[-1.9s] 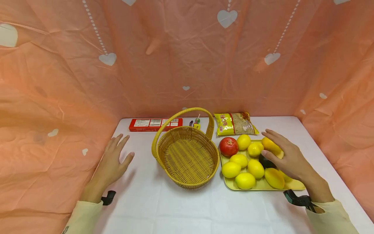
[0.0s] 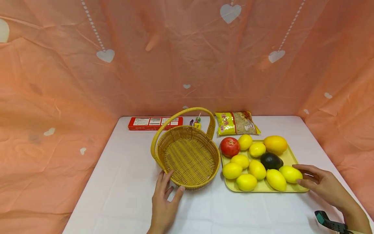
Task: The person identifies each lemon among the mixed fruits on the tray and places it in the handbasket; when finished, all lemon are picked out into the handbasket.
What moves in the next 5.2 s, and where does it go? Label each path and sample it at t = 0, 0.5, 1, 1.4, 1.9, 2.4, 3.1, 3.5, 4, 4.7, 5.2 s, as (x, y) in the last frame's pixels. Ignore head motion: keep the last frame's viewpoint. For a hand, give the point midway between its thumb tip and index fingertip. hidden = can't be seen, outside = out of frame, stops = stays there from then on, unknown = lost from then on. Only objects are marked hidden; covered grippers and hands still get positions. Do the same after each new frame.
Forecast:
yellow lemon: (291, 174) (295, 174) (272, 156) (228, 153) (195, 171) (187, 174) (182, 170) stops
yellow lemon: (276, 180) (276, 180) (276, 180) (276, 180) (276, 180) (276, 180) (276, 180) (276, 180) (275, 179) (276, 176) (242, 159)
right hand: (292, 174) (296, 173) (276, 156) (229, 153) (192, 170) (184, 169) (238, 164) (274, 170) (281, 177) (277, 174) (243, 159)

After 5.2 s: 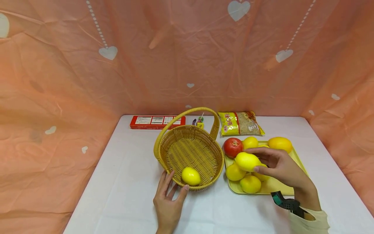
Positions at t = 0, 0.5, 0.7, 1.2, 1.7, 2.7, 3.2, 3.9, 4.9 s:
yellow lemon: (248, 162) (219, 167) (210, 172) (193, 179) (192, 164) stops
yellow lemon: (261, 174) (261, 174) (261, 174) (261, 174) (261, 174) (261, 174) (263, 172) (246, 163) (196, 177)
right hand: (248, 160) (216, 165) (207, 170) (189, 175) (214, 164) (268, 169) (261, 171) (248, 161) (193, 176)

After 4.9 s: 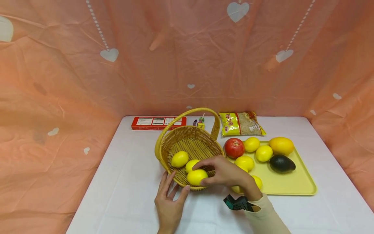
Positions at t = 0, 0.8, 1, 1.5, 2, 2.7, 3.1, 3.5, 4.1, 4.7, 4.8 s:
yellow lemon: (197, 177) (186, 178) stops
yellow lemon: (257, 183) (257, 183) (257, 183) (259, 185) (259, 185) (246, 174) (224, 170) (211, 173) (196, 178) (201, 177) (201, 177)
right hand: (194, 177) (225, 168) (242, 171) (259, 177) (260, 183) (248, 171) (225, 167) (210, 171) (192, 176) (226, 168) (230, 169)

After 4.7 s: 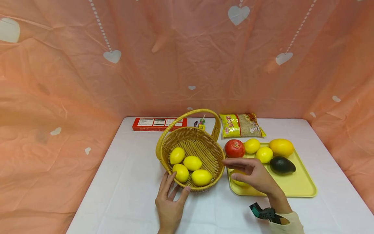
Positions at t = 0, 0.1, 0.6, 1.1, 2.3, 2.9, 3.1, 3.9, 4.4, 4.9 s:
yellow lemon: (240, 179) (240, 179) (245, 184) (246, 185) (218, 165) (199, 178) (207, 173) stops
yellow lemon: (246, 164) (246, 164) (246, 164) (246, 164) (246, 164) (246, 164) (246, 164) (246, 164) (249, 167) (249, 171)
right hand: (226, 169) (230, 169) (242, 180) (247, 184) (215, 164) (196, 177) (201, 173) (247, 161) (246, 165) (247, 171)

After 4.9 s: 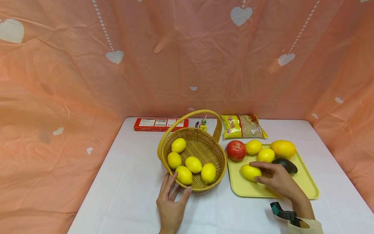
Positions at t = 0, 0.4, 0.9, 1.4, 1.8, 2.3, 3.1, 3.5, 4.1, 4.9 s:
yellow lemon: (251, 172) (250, 173) (231, 172) (212, 176) (193, 180) stops
yellow lemon: (266, 155) (266, 155) (266, 155) (266, 155) (266, 155) (266, 155) (264, 158) (255, 171) (253, 181) (220, 170)
right hand: (248, 172) (250, 171) (232, 170) (210, 174) (190, 180) (211, 165) (261, 157) (253, 169) (253, 178) (218, 168)

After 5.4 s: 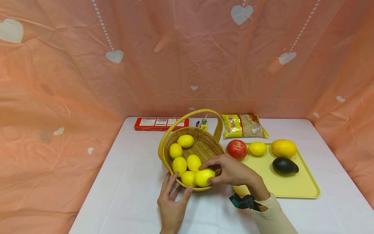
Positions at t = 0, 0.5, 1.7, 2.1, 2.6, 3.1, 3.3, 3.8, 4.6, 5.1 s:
yellow lemon: (205, 177) (199, 180) stops
yellow lemon: (257, 149) (257, 149) (257, 149) (258, 147) (257, 154) (243, 159) (231, 164) (212, 173) (208, 172) (209, 171)
right hand: (201, 176) (195, 179) (254, 140) (251, 146) (253, 153) (241, 157) (230, 161) (207, 169) (202, 170) (201, 170)

